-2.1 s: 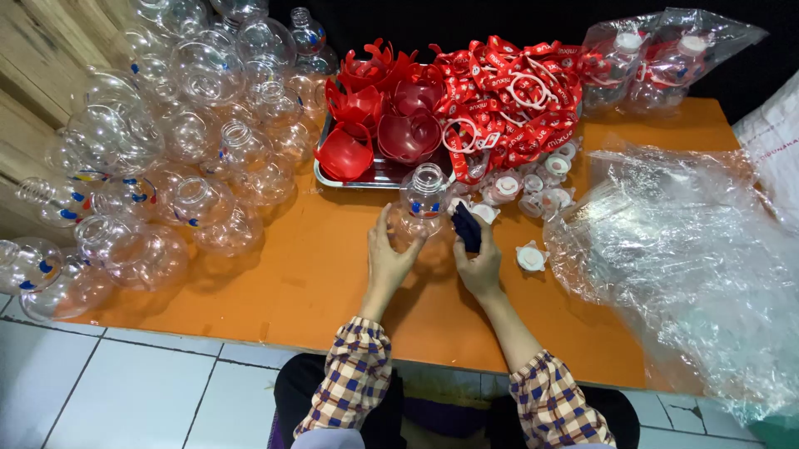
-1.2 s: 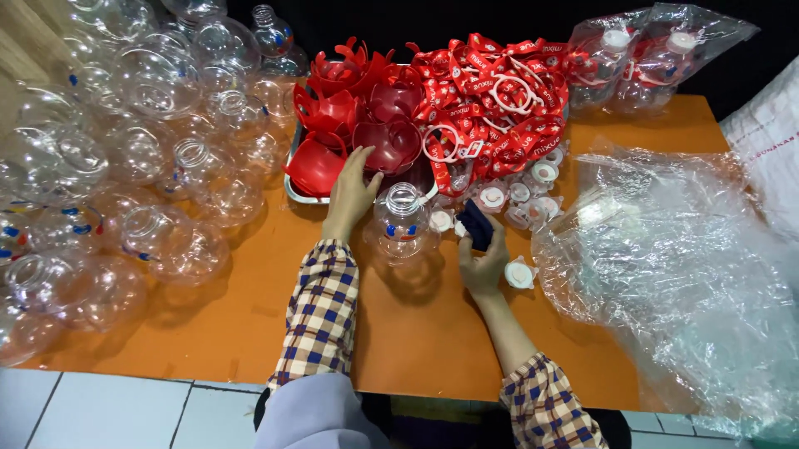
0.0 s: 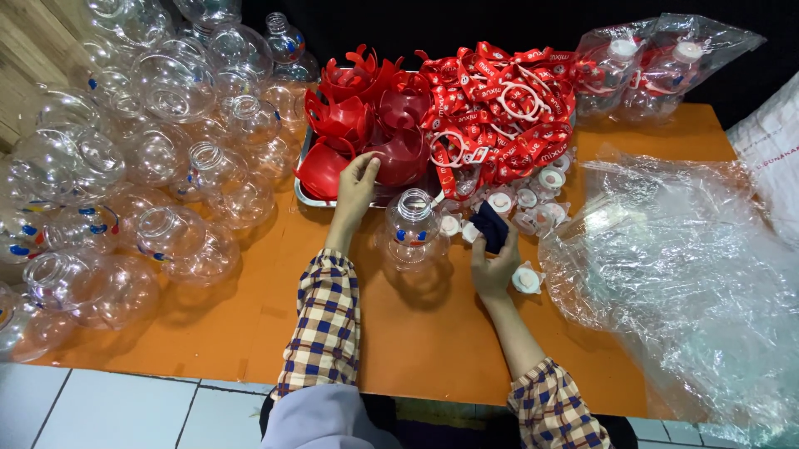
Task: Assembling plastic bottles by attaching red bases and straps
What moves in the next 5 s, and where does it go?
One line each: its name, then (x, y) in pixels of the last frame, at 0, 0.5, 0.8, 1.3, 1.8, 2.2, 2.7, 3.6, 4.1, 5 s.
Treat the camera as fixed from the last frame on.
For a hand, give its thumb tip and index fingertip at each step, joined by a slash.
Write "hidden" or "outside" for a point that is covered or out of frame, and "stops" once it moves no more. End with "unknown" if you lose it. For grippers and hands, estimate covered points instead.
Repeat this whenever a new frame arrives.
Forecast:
red plastic bottle base: (397, 158) (397, 155) (400, 156) (457, 214) (468, 265) (469, 269) (464, 281) (441, 302) (429, 296) (423, 297)
dark blue cloth: (489, 227) (491, 226) (491, 227) (501, 232) (518, 234) (507, 249) (501, 264) (523, 271) (494, 276) (485, 293)
left hand: (377, 159)/(381, 150) (362, 146)/(366, 146) (366, 146)/(370, 139) (454, 246)/(461, 237) (449, 301)/(453, 295) (455, 301)/(448, 296) (464, 303)/(430, 252) (452, 313)/(415, 274) (464, 313)/(464, 301) (460, 300)/(457, 287)
right hand: (485, 235)/(495, 218) (486, 236)/(498, 217) (486, 235)/(498, 218) (496, 239)/(505, 227) (510, 246)/(522, 233) (498, 267)/(503, 252) (486, 258)/(491, 263) (526, 273)/(521, 277) (489, 297)/(490, 278) (480, 298)/(484, 271)

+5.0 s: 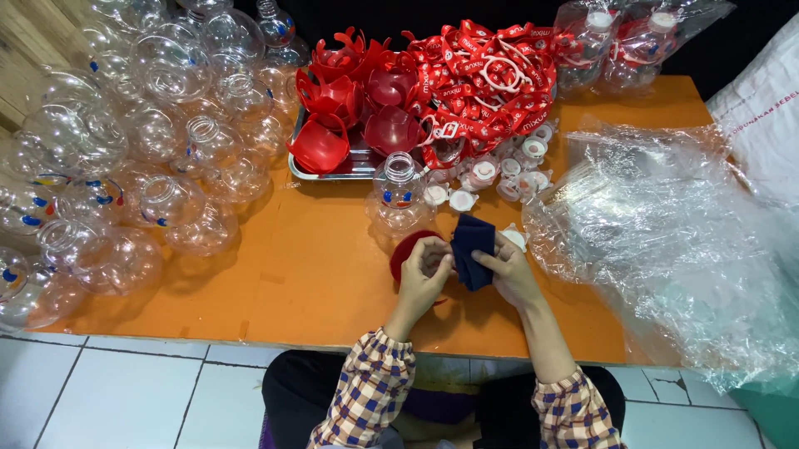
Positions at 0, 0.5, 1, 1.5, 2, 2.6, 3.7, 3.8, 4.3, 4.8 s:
red plastic bottle base: (409, 253) (409, 253) (409, 253) (409, 253) (409, 253) (409, 253) (409, 253) (421, 252) (426, 256) (439, 257)
dark blue cloth: (473, 251) (462, 254) (460, 262) (467, 258) (460, 265) (458, 268) (466, 252) (475, 244) (490, 236) (472, 251)
left hand: (449, 257)/(446, 246) (456, 258)/(453, 260) (454, 260)/(452, 247) (463, 263)/(458, 248) (446, 259)/(453, 246) (435, 266)/(450, 271) (458, 263)/(442, 235) (453, 257)/(439, 244) (418, 252)/(403, 244) (450, 266)/(423, 232)
right hand: (468, 255)/(472, 230) (475, 248)/(467, 249) (468, 265)/(460, 257) (468, 259)/(466, 240) (468, 263)/(464, 252) (487, 270)/(469, 273) (468, 266)/(465, 250) (477, 253)/(477, 241) (486, 240)/(490, 227) (475, 259)/(461, 243)

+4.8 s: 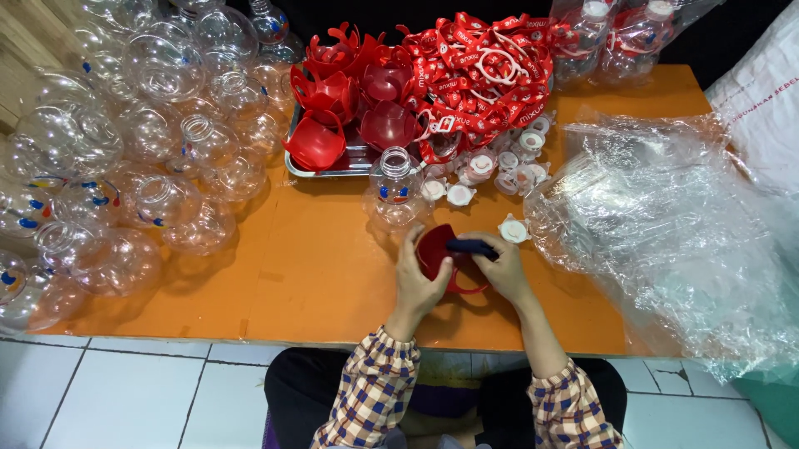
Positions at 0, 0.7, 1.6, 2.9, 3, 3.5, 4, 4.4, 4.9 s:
red plastic bottle base: (438, 253) (439, 249) (443, 240) (440, 239) (442, 241) (439, 239) stops
dark blue cloth: (471, 247) (476, 241) (444, 252) (447, 260) (453, 268) (458, 266) (470, 264) (450, 263) (457, 272)
left hand: (449, 262)/(422, 228) (426, 263)/(433, 235) (442, 269)/(436, 258) (440, 262)/(432, 256) (443, 263)/(435, 258) (442, 257)/(432, 254) (439, 256)/(431, 255) stops
right hand: (475, 255)/(459, 239) (480, 251)/(468, 229) (448, 275)/(438, 257) (453, 284)/(443, 266) (460, 286)/(450, 269) (472, 283)/(451, 266) (478, 283)/(461, 260) (453, 292)/(442, 274) (457, 295)/(447, 272)

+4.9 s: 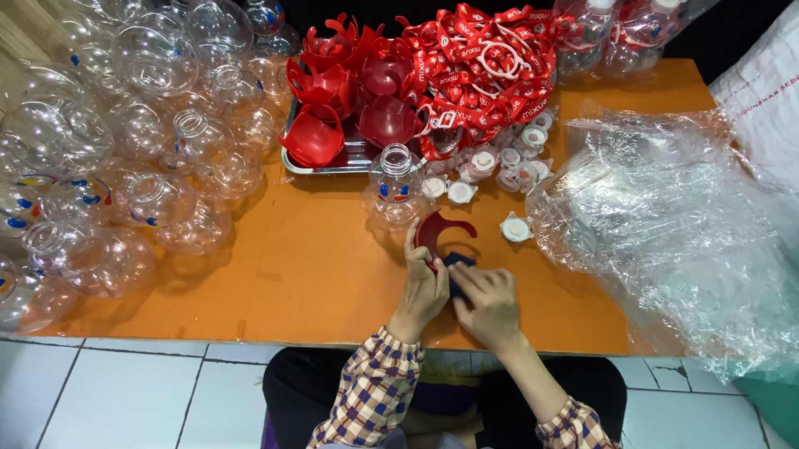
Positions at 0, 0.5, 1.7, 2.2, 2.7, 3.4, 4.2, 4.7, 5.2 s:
red plastic bottle base: (434, 237) (438, 237) (441, 239) (447, 241) (446, 241) (443, 240) (445, 243) (449, 253) (448, 253)
dark blue cloth: (458, 271) (492, 264) (463, 272) (454, 271) (454, 273) (456, 275) (457, 291) (474, 265) (476, 269)
left hand: (435, 257)/(430, 260) (438, 254)/(429, 252) (438, 253)/(432, 257) (442, 254)/(434, 257) (444, 254)/(435, 256) (439, 251)/(432, 256) (437, 251)/(434, 255) (435, 252)/(441, 246) (433, 255)/(437, 251)
right hand: (457, 293)/(448, 270) (495, 283)/(486, 260) (470, 289)/(461, 267) (457, 292)/(449, 272) (454, 296)/(446, 277) (467, 297)/(448, 278) (466, 301)/(449, 290) (483, 288)/(467, 264) (496, 290)/(470, 270)

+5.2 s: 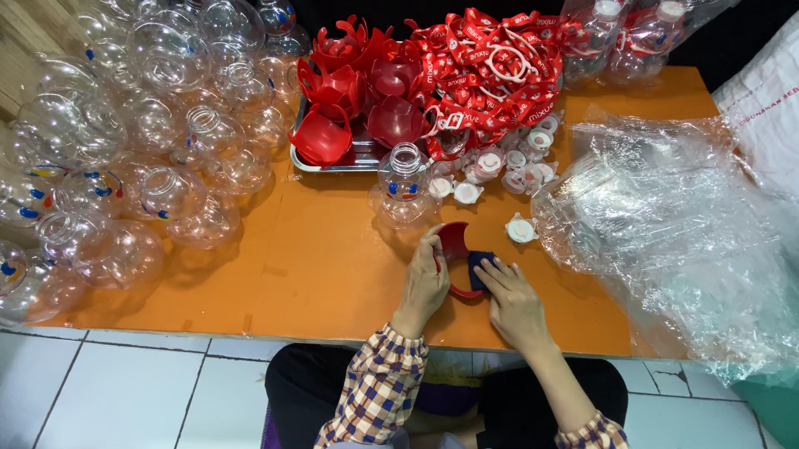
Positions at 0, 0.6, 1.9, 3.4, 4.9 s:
dark blue cloth: (479, 268) (457, 263) (458, 261) (453, 257) (445, 267)
right hand: (499, 289)/(474, 269) (473, 288)/(448, 264) (449, 286)/(450, 257) (436, 297)/(444, 252) (433, 307)/(437, 275)

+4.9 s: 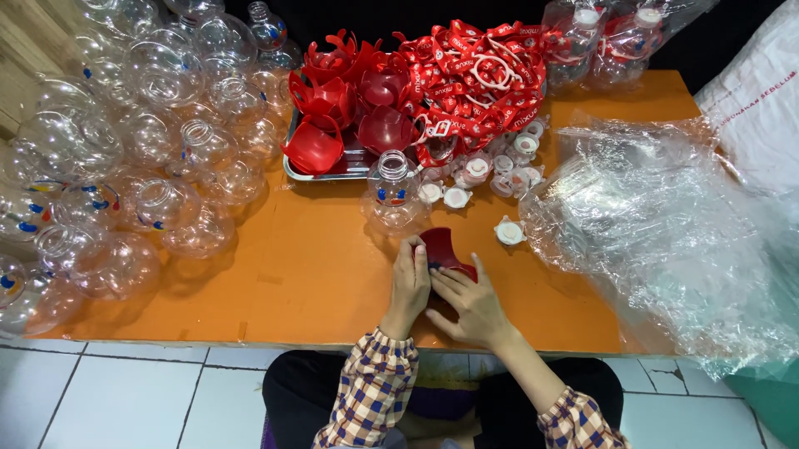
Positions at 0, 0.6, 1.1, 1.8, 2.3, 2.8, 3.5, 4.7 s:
red plastic bottle base: (442, 253) (439, 255) (438, 253) (438, 258) (447, 248) (454, 248) (462, 242) (451, 246)
dark blue cloth: (436, 271) (442, 269) (438, 273) (437, 279) (449, 262) (443, 269) (447, 259) (453, 261)
left hand: (418, 248)/(425, 244) (420, 246)/(425, 236) (414, 245)/(426, 239) (414, 243)/(427, 237) (446, 265)/(426, 231) (474, 296)/(428, 223) (468, 285)/(429, 225) (465, 278)/(435, 236)
right hand: (425, 311)/(428, 279) (424, 301)/(441, 260) (435, 295)/(429, 269) (447, 322)/(437, 270) (465, 274)/(457, 256) (448, 290)/(438, 267) (457, 292)/(448, 258) (456, 284)/(456, 257)

